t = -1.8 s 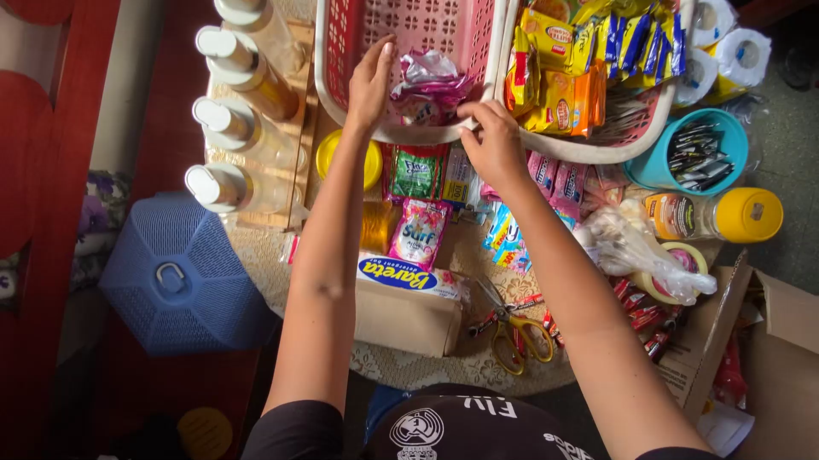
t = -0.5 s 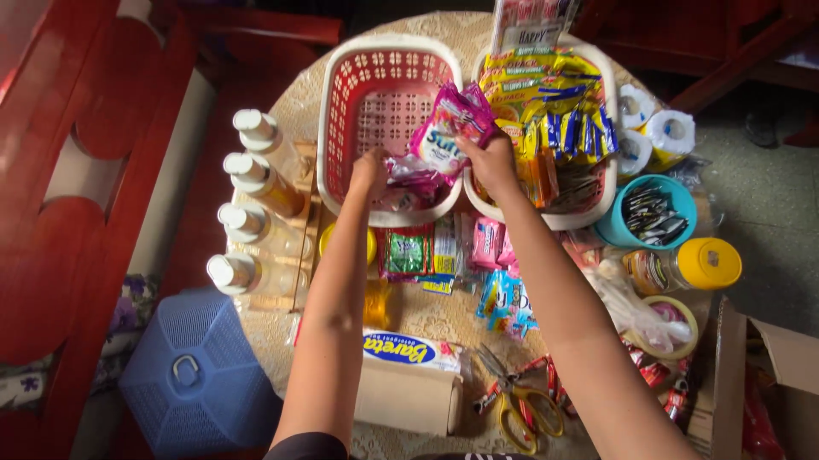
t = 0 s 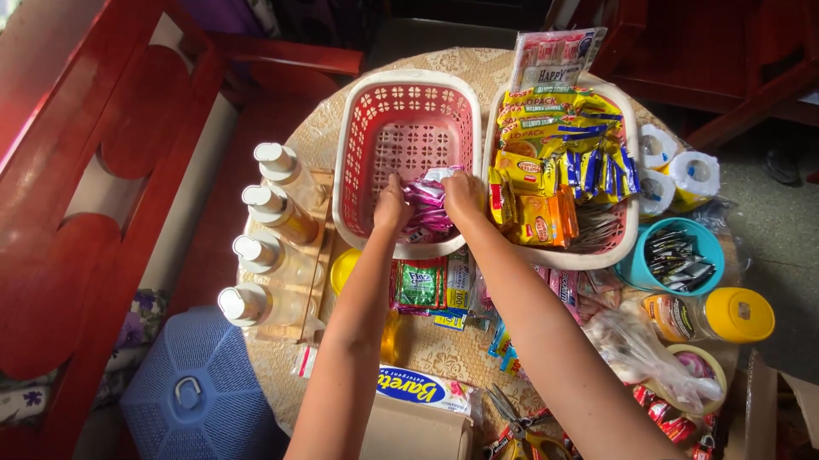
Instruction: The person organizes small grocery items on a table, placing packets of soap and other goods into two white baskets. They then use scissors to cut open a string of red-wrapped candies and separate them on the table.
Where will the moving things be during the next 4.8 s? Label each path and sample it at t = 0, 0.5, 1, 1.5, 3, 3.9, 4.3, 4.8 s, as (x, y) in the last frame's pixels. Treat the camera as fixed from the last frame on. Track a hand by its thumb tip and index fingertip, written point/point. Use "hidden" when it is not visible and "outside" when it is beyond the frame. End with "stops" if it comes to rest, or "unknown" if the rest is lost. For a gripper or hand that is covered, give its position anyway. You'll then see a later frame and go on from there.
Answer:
pink Surf sachet bunch: (429, 198) (435, 193) (430, 199) (447, 204) stops
blue Downy sachet bunch: (507, 349) (507, 349) (507, 349) (507, 349) (536, 331) (529, 334) (507, 339) (506, 344)
left hand: (410, 204)/(401, 185) (421, 198)/(413, 176) (404, 184)/(390, 183) (474, 328)/(460, 299) (526, 348)/(484, 313) (524, 344)/(498, 328) (498, 348)/(472, 332) (489, 344)/(459, 333)
right hand: (448, 188)/(444, 185) (453, 197)/(437, 177) (453, 224)/(444, 206) (538, 333)/(533, 317) (548, 376)/(572, 357) (553, 370)/(572, 346) (534, 369)/(539, 348) (538, 368)/(551, 333)

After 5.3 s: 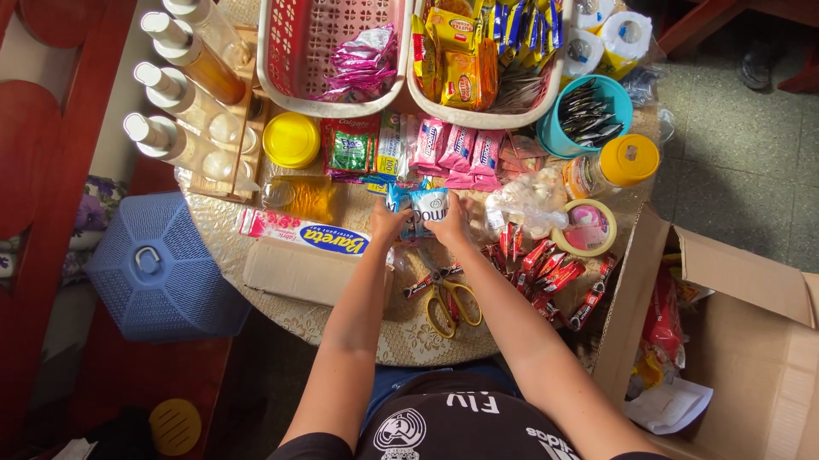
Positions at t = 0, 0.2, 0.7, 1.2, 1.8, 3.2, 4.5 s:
pink Surf sachet bunch: (363, 63) (363, 63) (363, 63) (363, 63) (363, 63) (348, 55) outside
blue Downy sachet bunch: (417, 207) (421, 206) (434, 191) (415, 184) (298, 42) (289, 43) (268, 27)
left hand: (411, 212)/(391, 201) (412, 211)/(399, 199) (409, 190)/(405, 183) (414, 181)/(402, 166) (321, 74)/(303, 38) (319, 72)/(331, 52) (285, 4)/(286, 3)
right hand: (425, 224)/(448, 193) (427, 219)/(445, 196) (471, 196)/(467, 184) (431, 190)/(429, 171) (339, 84)/(339, 53) (356, 77)/(349, 40) (366, 101)/(347, 71)

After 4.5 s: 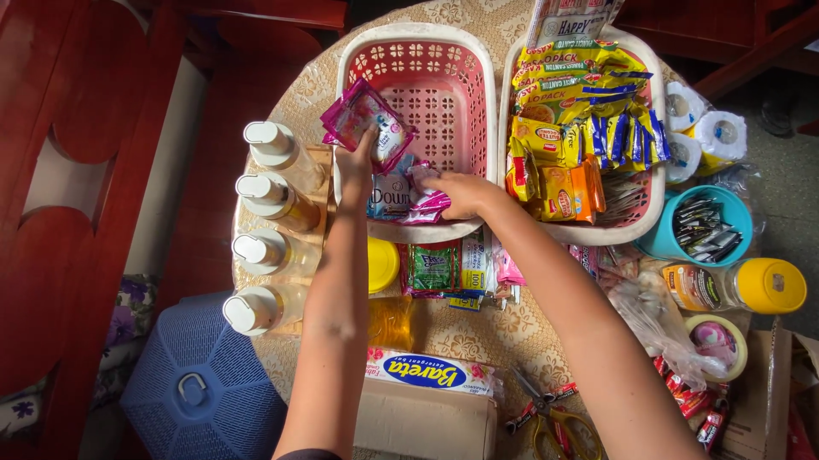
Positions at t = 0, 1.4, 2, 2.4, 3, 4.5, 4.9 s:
pink Surf sachet bunch: (367, 125) (438, 159) (445, 166) (445, 163) (439, 176) (435, 185) (445, 180)
pink Surf sachet bunch: (426, 197) (448, 200) hidden hidden hidden hidden hidden
blue Downy sachet bunch: (388, 193) (388, 193) (388, 193) (388, 193) (390, 170) (378, 167) (387, 166)
left hand: (372, 130)/(371, 126) (412, 152)/(424, 156) (441, 177)/(407, 163) (429, 184)/(425, 185) (400, 152)/(402, 137) (382, 178)/(361, 177) (395, 149)/(376, 130)
right hand: (452, 218)/(428, 185) (451, 155)/(451, 128) (468, 203)/(461, 190) (460, 204)/(459, 173) (452, 143)/(441, 124) (439, 219)/(440, 197) (443, 212)/(443, 193)

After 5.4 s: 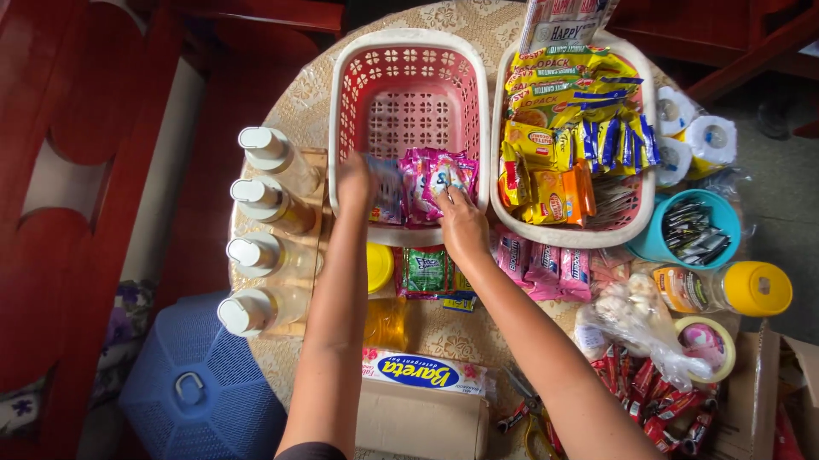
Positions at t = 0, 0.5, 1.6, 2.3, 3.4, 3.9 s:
blue Downy sachet bunch: (381, 187) (374, 186) (386, 206) (369, 195) stops
Bareta detergent bar pack: (412, 372) (412, 372) (412, 372) (412, 372) (412, 372) (403, 391)
left hand: (373, 170)/(356, 150) (422, 193)/(417, 190) (387, 162)/(377, 159) (403, 198)/(398, 174) (461, 300)/(463, 281) (446, 388)/(445, 370)
right hand: (444, 216)/(440, 194) (447, 212)/(442, 204) (455, 216)/(440, 193) (437, 237)/(440, 202) (509, 315)/(504, 298) (551, 329)/(563, 306)

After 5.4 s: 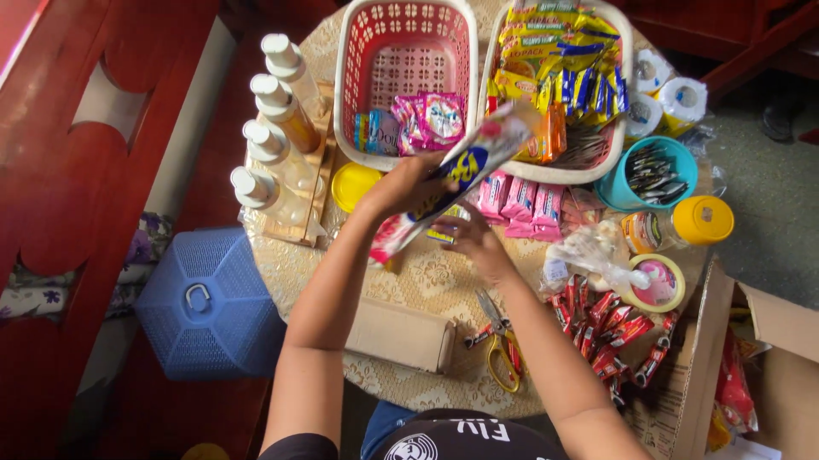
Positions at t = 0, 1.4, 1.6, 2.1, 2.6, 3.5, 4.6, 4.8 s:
Bareta detergent bar pack: (454, 179) outside outside (377, 35) (389, 42) (398, 60) stops
rose and black sachet bunch: (582, 207) (582, 207) (582, 207) (582, 207) (582, 207) (582, 207) (585, 228) (582, 226)
clear plastic bag of garlic: (592, 254) (592, 254) (592, 254) (592, 254) (592, 254) (592, 254) (588, 279) (587, 280)
left hand: (454, 190)/(454, 167) (420, 161)/(405, 139) (421, 162)/(404, 141) (420, 160)/(405, 141) (416, 169)/(405, 156) (488, 232)/(490, 214) (552, 263)/(557, 268) (568, 276)/(554, 271)
right hand: (458, 228)/(458, 199) (420, 19)/(433, 2) (417, 16)/outside (389, 60)/(397, 14) (417, 72)/(416, 31) (556, 232)/(577, 228) (594, 215)/(618, 219) (586, 218)/(623, 219)

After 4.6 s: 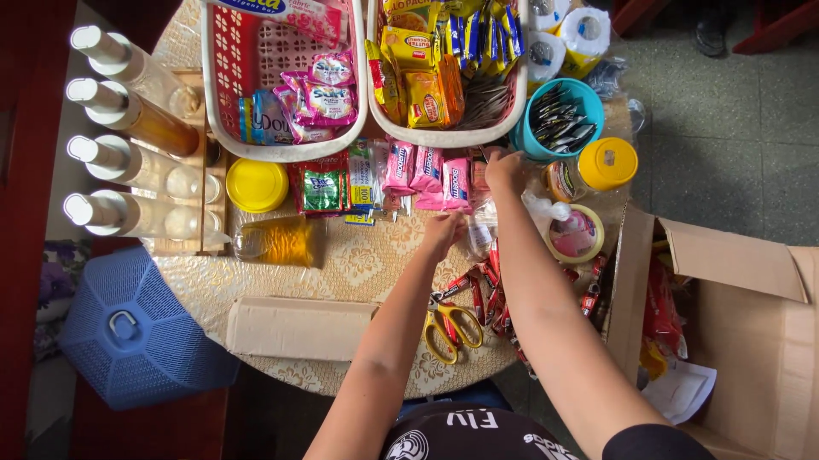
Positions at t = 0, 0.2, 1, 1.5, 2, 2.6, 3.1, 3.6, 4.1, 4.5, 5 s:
pink Surf sachet bunch: (322, 93) (322, 93) (322, 93) (322, 93) (322, 93) (322, 93) (322, 93) (322, 93) (334, 109) (317, 102) (330, 102)
rose and black sachet bunch: (488, 169) (485, 168) (500, 163) (437, 164) (334, 173) (256, 94) (251, 53) (263, 63) (260, 73) stops
clear plastic bag of garlic: (493, 220) (493, 222) (495, 225) (519, 224) stops
left hand: (461, 210)/(468, 214) (477, 220)/(467, 217) (465, 215)/(461, 237) (418, 193)/(414, 182) (332, 193)/(325, 180) (271, 112)/(258, 103) (259, 69)/(248, 54) (316, 94)/(290, 95) (320, 129)/(314, 127) (306, 127)/(303, 112) (316, 122)/(311, 122)
right hand: (495, 154)/(521, 154) (490, 158)/(525, 153) (508, 163)/(531, 148) (450, 171)/(475, 128) (360, 195)/(379, 153) (272, 137)/(284, 95) (336, 143)/(335, 131) (343, 132)/(343, 122) (335, 140)/(314, 84) (333, 121)/(315, 93) (335, 141)/(313, 105)

